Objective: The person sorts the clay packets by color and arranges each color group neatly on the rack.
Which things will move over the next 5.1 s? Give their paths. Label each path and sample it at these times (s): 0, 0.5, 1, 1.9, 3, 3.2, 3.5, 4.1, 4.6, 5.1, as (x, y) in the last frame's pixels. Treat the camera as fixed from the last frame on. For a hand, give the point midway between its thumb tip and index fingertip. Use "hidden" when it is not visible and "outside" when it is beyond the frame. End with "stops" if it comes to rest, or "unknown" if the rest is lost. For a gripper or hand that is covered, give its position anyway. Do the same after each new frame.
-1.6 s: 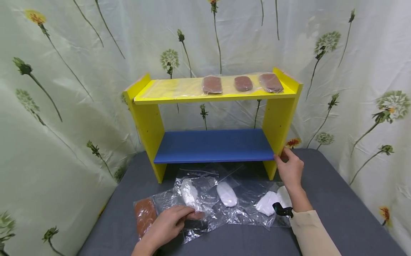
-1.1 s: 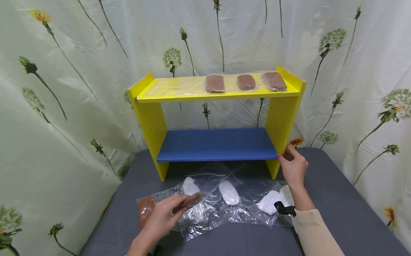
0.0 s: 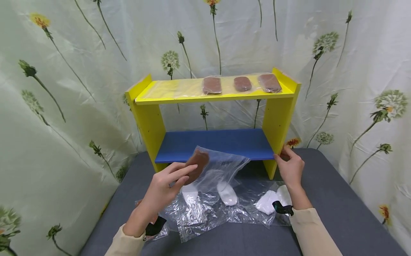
brown clay in clear zip bag: (197, 165) (197, 140) (195, 108) (189, 66) (189, 85) stops
left hand: (189, 175) (190, 151) (189, 119) (184, 66) (188, 87) (187, 88) (187, 87) (176, 86) (167, 105) (164, 136)

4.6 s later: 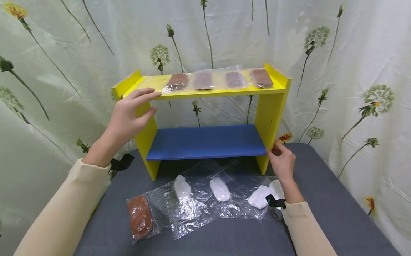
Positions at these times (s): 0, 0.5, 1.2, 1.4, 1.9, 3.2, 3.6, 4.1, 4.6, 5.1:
larger brown clay in clear zip bag: (140, 217) (140, 217) (140, 217) (140, 217) (140, 217) (150, 210) (156, 209) (155, 206) (149, 197) (149, 189)
left hand: (156, 101) (153, 133) (149, 184) (143, 197) (135, 223) (149, 215) (154, 211) (151, 209) (145, 201) (143, 193)

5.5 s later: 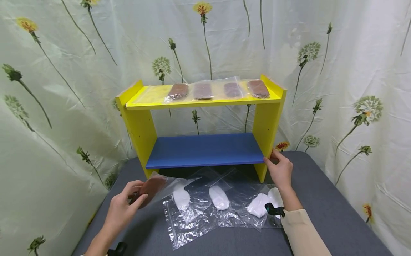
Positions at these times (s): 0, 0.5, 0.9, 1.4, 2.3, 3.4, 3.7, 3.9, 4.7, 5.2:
larger brown clay in clear zip bag: (151, 190) (154, 179) (158, 172) (157, 149) (144, 81) (150, 93) stops
left hand: (142, 192) (145, 182) (149, 175) (145, 153) (131, 79) (141, 80) (138, 82) (143, 95) (145, 102) (115, 118)

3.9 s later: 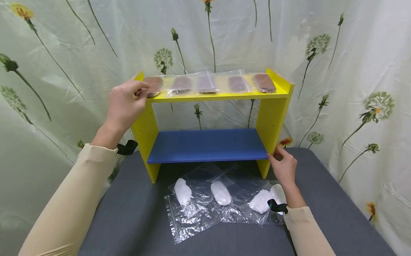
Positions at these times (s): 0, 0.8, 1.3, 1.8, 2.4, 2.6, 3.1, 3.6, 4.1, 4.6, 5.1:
oval white clay in clear zip bag: (277, 193) (277, 193) (277, 193) (277, 193) (277, 193) (277, 193) (277, 193) (277, 193) (277, 196) (273, 191) (264, 179)
left hand: (145, 89) (147, 96) (116, 112) (136, 142) (143, 151) stops
right hand: (268, 151) (269, 150) (269, 150) (268, 150) (269, 149) (269, 149) (273, 156) (280, 185) (276, 195) (273, 193) (266, 183)

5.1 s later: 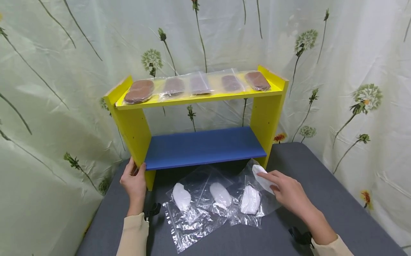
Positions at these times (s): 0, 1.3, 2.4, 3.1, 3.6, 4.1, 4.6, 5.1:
oval white clay in clear zip bag: (264, 178) (250, 137) (243, 141) stops
rectangular white clay in clear zip bag: (250, 200) (250, 200) (250, 200) (250, 200) (250, 200) (250, 200) (242, 199) (242, 198)
right hand: (265, 182) (251, 140) (240, 148) (245, 148) (241, 162) (242, 192) (240, 201) (239, 201)

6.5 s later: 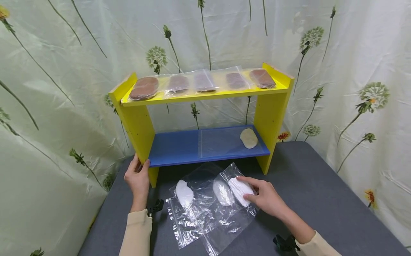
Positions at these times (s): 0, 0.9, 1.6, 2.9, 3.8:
rectangular white clay in clear zip bag: (241, 191) (223, 172) (218, 148) (226, 141) (226, 141)
right hand: (239, 189) (221, 169) (217, 148) (224, 146) (223, 148)

